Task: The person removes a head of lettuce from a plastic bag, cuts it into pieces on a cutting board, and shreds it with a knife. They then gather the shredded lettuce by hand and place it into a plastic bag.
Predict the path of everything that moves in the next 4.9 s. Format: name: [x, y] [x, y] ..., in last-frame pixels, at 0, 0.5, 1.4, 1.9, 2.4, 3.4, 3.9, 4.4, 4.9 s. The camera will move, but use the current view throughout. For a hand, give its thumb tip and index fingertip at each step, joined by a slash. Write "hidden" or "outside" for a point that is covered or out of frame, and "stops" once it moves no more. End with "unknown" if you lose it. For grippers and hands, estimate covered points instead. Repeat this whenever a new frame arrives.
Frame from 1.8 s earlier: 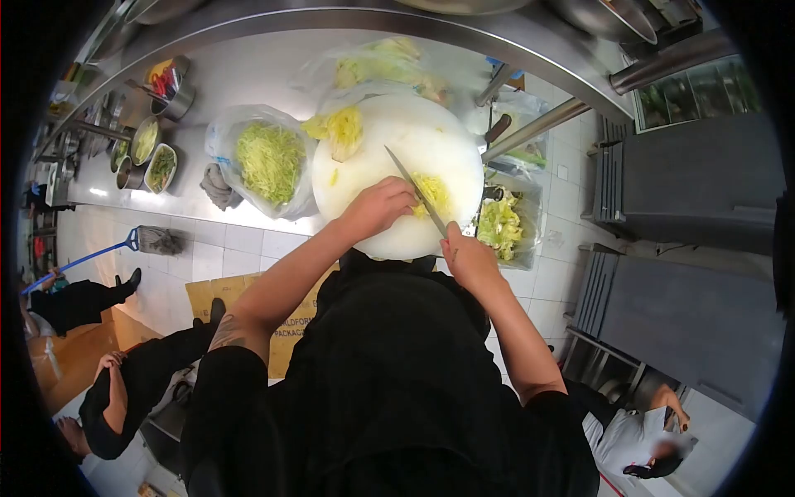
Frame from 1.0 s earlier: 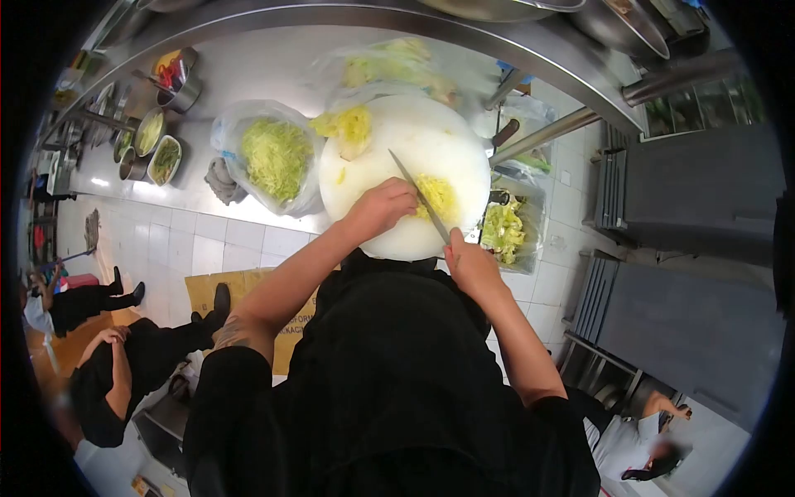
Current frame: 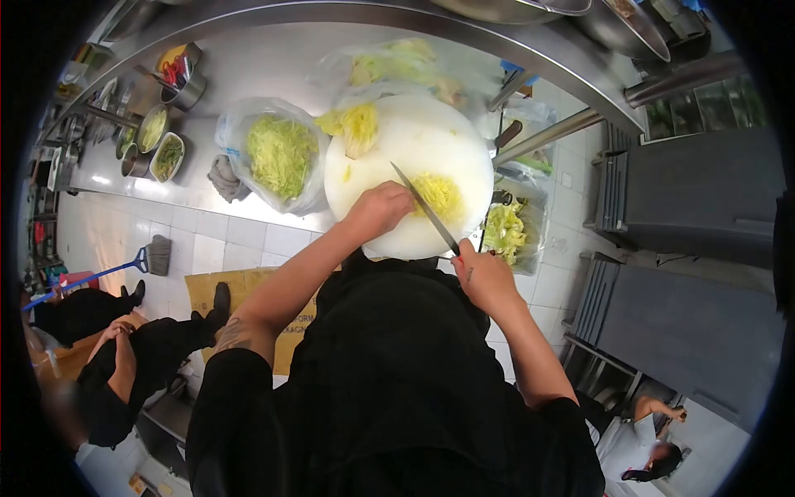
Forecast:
red-handled chef's knife: [431, 215] [427, 213] [420, 217] [421, 227] [506, 239] [417, 242] [472, 223] [480, 217] [480, 223]
yellow lettuce shreds: [434, 196] [433, 196] [432, 197] [432, 197] [455, 210] [270, 134] [270, 134] hidden hidden
yellow lettuce heart piece: [355, 128] [355, 128] [355, 128] [355, 128] [355, 128] [355, 128] [352, 138] [353, 144] [436, 196]
left hand: [408, 210]/[408, 208] [405, 213]/[405, 209] [393, 241]/[392, 238] [392, 248]/[393, 241] [459, 219]/[463, 202] [343, 126]/[337, 111] [348, 143]/[359, 103] [354, 152]/[358, 129] [448, 178]/[430, 159]
right hand: [454, 257]/[465, 253] [450, 254]/[462, 250] [445, 260]/[455, 258] [445, 268]/[456, 266] [502, 274]/[503, 280] [448, 279]/[459, 277] [479, 264]/[487, 274] [484, 261]/[492, 264] [484, 276]/[492, 276]

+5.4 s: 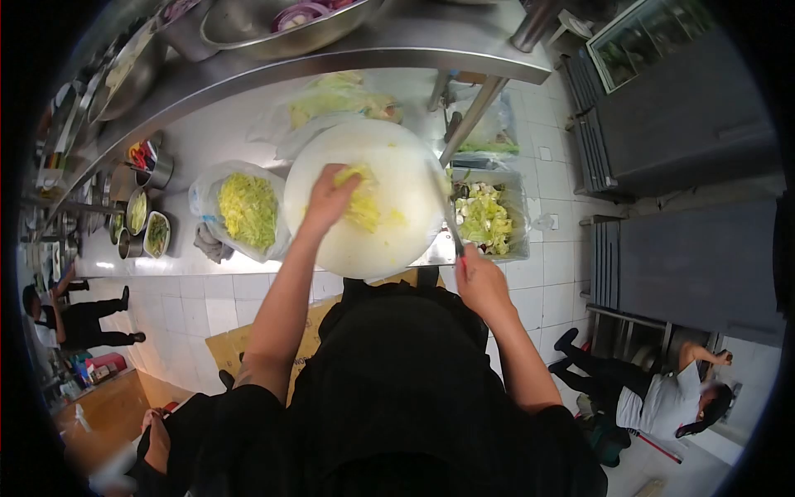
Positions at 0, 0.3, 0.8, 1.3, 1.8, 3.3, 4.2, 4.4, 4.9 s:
red-handled chef's knife: [452, 226] [441, 234] [435, 229] [434, 225] [420, 216] [386, 221] [377, 221] stops
yellow lettuce heart piece: [359, 200] [305, 169] [355, 208] [364, 217] stops
left hand: [358, 178]/[349, 169] [300, 156]/[296, 149] [360, 250]/[368, 230] [357, 237]/[356, 218] [365, 235]/[369, 224] [365, 234]/[370, 225] [366, 235]/[365, 225] stops
right hand: [458, 260]/[466, 259] [457, 280]/[466, 278] [450, 270]/[461, 270] [450, 267]/[458, 259] [444, 257]/[451, 254] [414, 260]/[422, 254] [406, 259]/[415, 251] stops

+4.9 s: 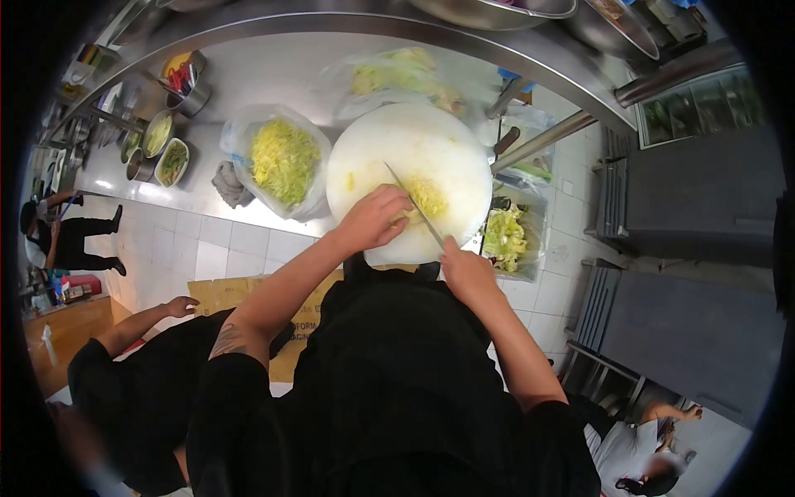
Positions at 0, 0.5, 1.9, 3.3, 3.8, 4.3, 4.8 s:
red-handled chef's knife: [421, 214] [420, 209] [406, 205] [403, 208] [405, 215] [420, 219] [417, 219]

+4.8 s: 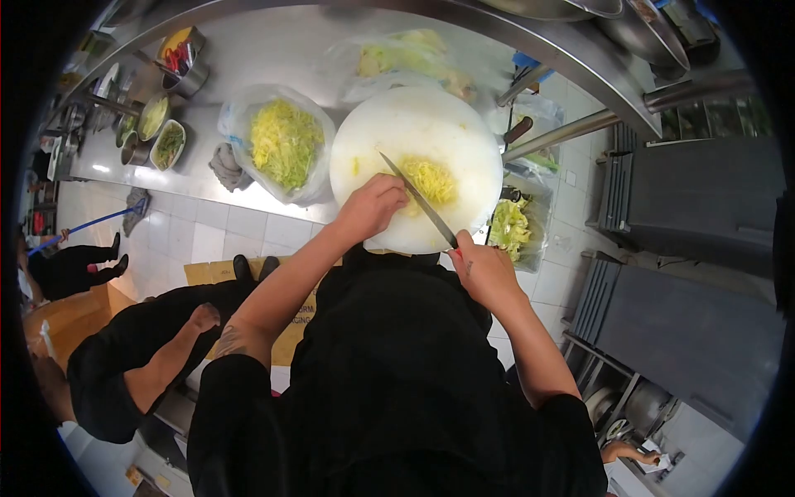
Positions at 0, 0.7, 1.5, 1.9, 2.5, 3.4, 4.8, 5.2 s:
red-handled chef's knife: [426, 209] [416, 197] [418, 210] [419, 209] [411, 207] [398, 209] [387, 217] [397, 214]
left hand: [399, 205]/[403, 201] [397, 207]/[402, 201] [394, 211]/[399, 205] [393, 206]/[395, 203] [387, 209]/[392, 205] [380, 228]/[384, 216] [359, 248]/[360, 243] [363, 244]/[363, 239]
right hand: [452, 252]/[463, 247] [440, 242]/[451, 236] [444, 253]/[455, 247] [448, 256]/[460, 251] [438, 251]/[449, 246] [431, 250]/[441, 246] [430, 257]/[437, 251] [432, 251]/[442, 244]

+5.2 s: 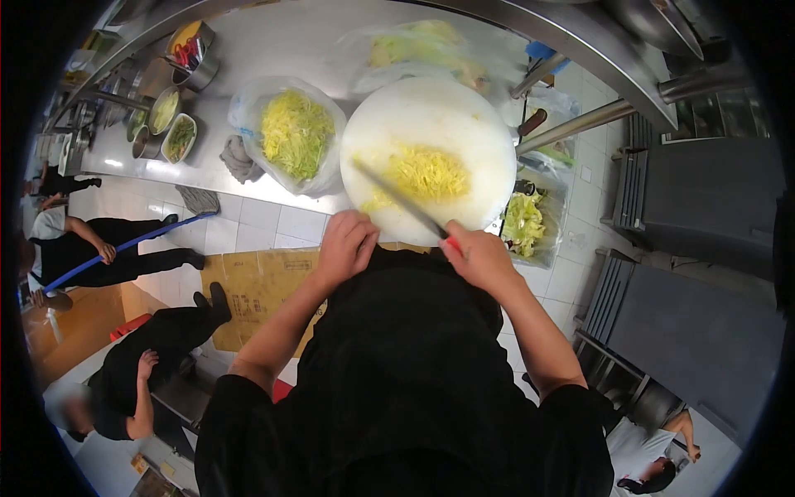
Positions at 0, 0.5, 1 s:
red-handled chef's knife: [407, 205] [492, 221] [476, 216]
yellow lettuce heart piece: [427, 174] [440, 175] [483, 178]
left hand: [373, 235]/[373, 231] [442, 207]/[429, 138] [500, 180]/[496, 164]
right hand: [443, 244]/[453, 237] [487, 252]/[486, 251] [462, 240]/[469, 244]

